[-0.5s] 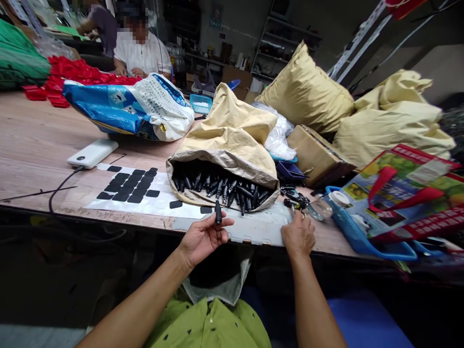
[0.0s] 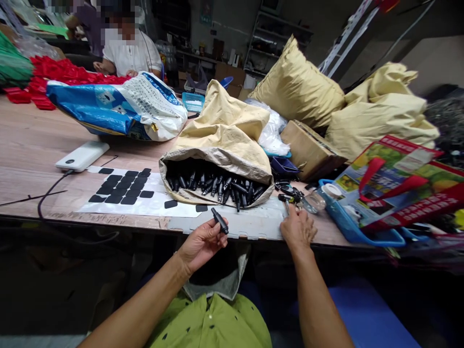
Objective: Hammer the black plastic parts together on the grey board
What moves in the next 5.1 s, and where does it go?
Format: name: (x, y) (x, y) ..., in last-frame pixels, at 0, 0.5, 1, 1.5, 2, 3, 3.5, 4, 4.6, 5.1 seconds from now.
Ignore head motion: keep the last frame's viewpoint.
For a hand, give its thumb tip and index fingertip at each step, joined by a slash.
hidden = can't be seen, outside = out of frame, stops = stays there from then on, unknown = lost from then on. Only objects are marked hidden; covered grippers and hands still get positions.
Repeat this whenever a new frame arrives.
black plastic part: (220, 220) (222, 232) (215, 260) (216, 281) (216, 276) (217, 264) (214, 264) hidden hidden hidden
black plastic part: hidden hidden hidden hidden hidden hidden hidden (204, 185) (218, 201) (225, 215)
left hand: (222, 224)/(226, 222) (225, 235)/(228, 232) (221, 265)/(220, 260) (215, 276)/(212, 287) (213, 267)/(210, 283) (216, 255)/(216, 266) (207, 264)/(208, 257) (210, 188)/(207, 186) (213, 204)/(215, 199) (224, 219)/(223, 213)
right hand: (289, 217)/(290, 207) (226, 243)/(227, 240) (223, 270)/(227, 272) (217, 291)/(219, 288) (214, 283)/(219, 283) (219, 267)/(218, 257) (221, 264)/(221, 265) (232, 258)/(228, 253) (293, 240)/(292, 233) (292, 219)/(292, 218)

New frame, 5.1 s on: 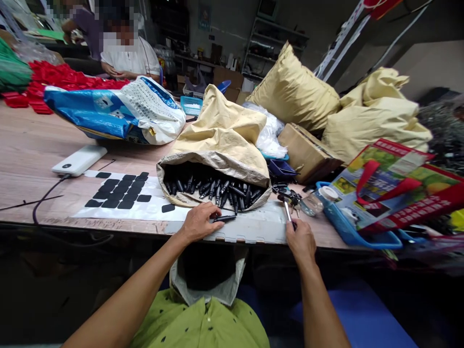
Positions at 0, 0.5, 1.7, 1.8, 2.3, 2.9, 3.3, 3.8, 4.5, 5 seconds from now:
small hammer with black grip: (291, 220) (255, 239) (300, 229) (299, 229) (291, 221) stops
black plastic part: (223, 218) (226, 221) (224, 218) (225, 219) (224, 218) (223, 211) (227, 216) (223, 225) (221, 271) hidden
left hand: (221, 222)/(221, 217) (225, 225)/(226, 219) (220, 222)/(222, 217) (221, 223)/(223, 217) (222, 223)/(224, 211) (220, 209)/(225, 210) (224, 217)/(226, 213) (222, 228)/(225, 220) (219, 268)/(221, 269) (218, 263)/(221, 262)
right hand: (290, 222)/(290, 221) (256, 245)/(254, 228) (299, 232)/(301, 222) (299, 231)/(299, 221) (286, 219)/(291, 214) stops

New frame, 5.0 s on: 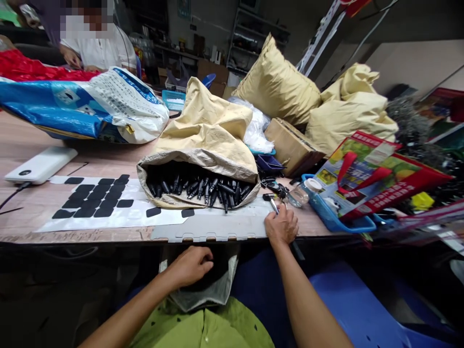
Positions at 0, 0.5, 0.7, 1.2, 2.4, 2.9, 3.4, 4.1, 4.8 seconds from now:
small hammer with black grip: (278, 213) (277, 212) (277, 213) (277, 213) (278, 212) (240, 234) (229, 234) (283, 212) (276, 212)
black plastic part: hidden (225, 199) (226, 199) (213, 217) (213, 216) (212, 219) (210, 219) (212, 212) (212, 218)
left hand: (210, 263)/(213, 261) (222, 187)/(228, 188) (221, 194)/(226, 191) (213, 219)/(213, 215) (215, 220)/(213, 215) (213, 223)/(213, 217) (213, 223)/(212, 218) (213, 210)/(214, 215) (214, 215)/(214, 219)
right hand: (275, 213)/(278, 207) (276, 213)/(278, 207) (276, 213)/(278, 207) (275, 213)/(277, 207) (276, 210)/(278, 205) (241, 236)/(240, 224) (230, 238)/(223, 220) (281, 210)/(281, 203) (267, 208)/(264, 199)

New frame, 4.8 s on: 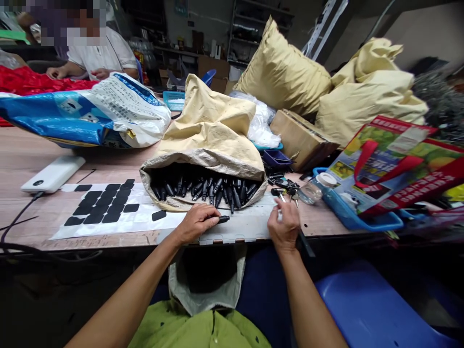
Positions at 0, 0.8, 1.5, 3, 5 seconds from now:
small hammer with black grip: (286, 211) (290, 212) (290, 212) (290, 212) (241, 242)
black plastic part: (218, 219) (226, 226) (225, 224) hidden hidden
left hand: (220, 217)/(220, 220) (223, 224)/(223, 224) (220, 222)/(218, 224) (176, 191)/(167, 182) (219, 224)/(220, 219)
right hand: (276, 207)/(273, 198) (221, 229)/(225, 226) (222, 226)/(227, 230) (240, 214)/(237, 222) (243, 248)/(238, 228)

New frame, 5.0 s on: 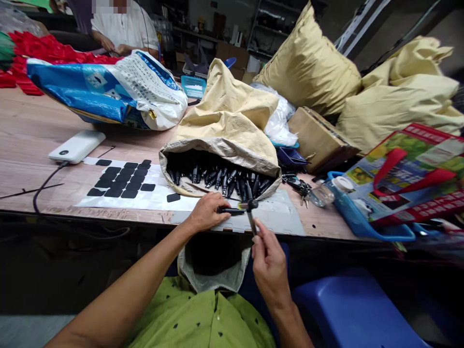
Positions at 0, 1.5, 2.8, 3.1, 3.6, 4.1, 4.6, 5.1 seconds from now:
small hammer with black grip: (255, 232) (296, 205) (297, 203) (297, 205) (304, 207) (249, 228) stops
black plastic part: hidden hidden (199, 179) (231, 206) (231, 209) stops
left hand: (229, 213)/(230, 209) (229, 202)/(224, 213) (208, 180)/(203, 180) (233, 210)/(231, 205) (233, 214)/(232, 208) stops
right hand: (255, 238)/(251, 219) (297, 204)/(297, 196) (295, 203)/(296, 197) (294, 203)/(296, 197) (303, 205)/(306, 196) (251, 233)/(248, 216) (248, 233)/(246, 213) (251, 231)/(249, 213)

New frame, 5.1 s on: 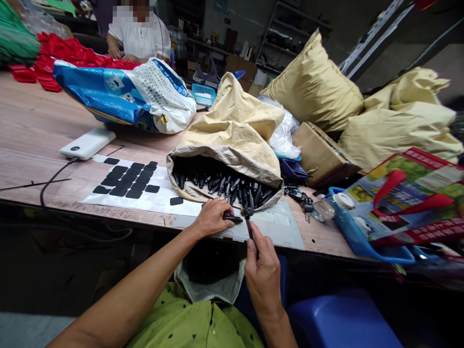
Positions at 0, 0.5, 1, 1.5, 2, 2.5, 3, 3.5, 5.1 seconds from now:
small hammer with black grip: (252, 236) (298, 234) (299, 237) (299, 237) (299, 237) (299, 237) (299, 237) (299, 237) (253, 247)
black plastic part: (231, 218) (235, 217) (237, 218) (240, 224) (241, 225) (237, 222) (223, 258) hidden hidden
left hand: (233, 222)/(233, 217) (235, 217)/(236, 216) (235, 217)/(238, 217) (231, 218)/(236, 220) (232, 221)/(237, 221) (229, 219)/(235, 219) (214, 202)/(214, 194) (188, 183)/(179, 184) (234, 224)/(233, 220)
right hand: (253, 242)/(251, 223) (299, 235)/(297, 222) (243, 223)/(241, 214) (240, 225)/(239, 223) (238, 228)/(238, 223) (236, 221)/(237, 229) (230, 265)/(228, 264) (228, 273)/(223, 266) (252, 253)/(250, 236)

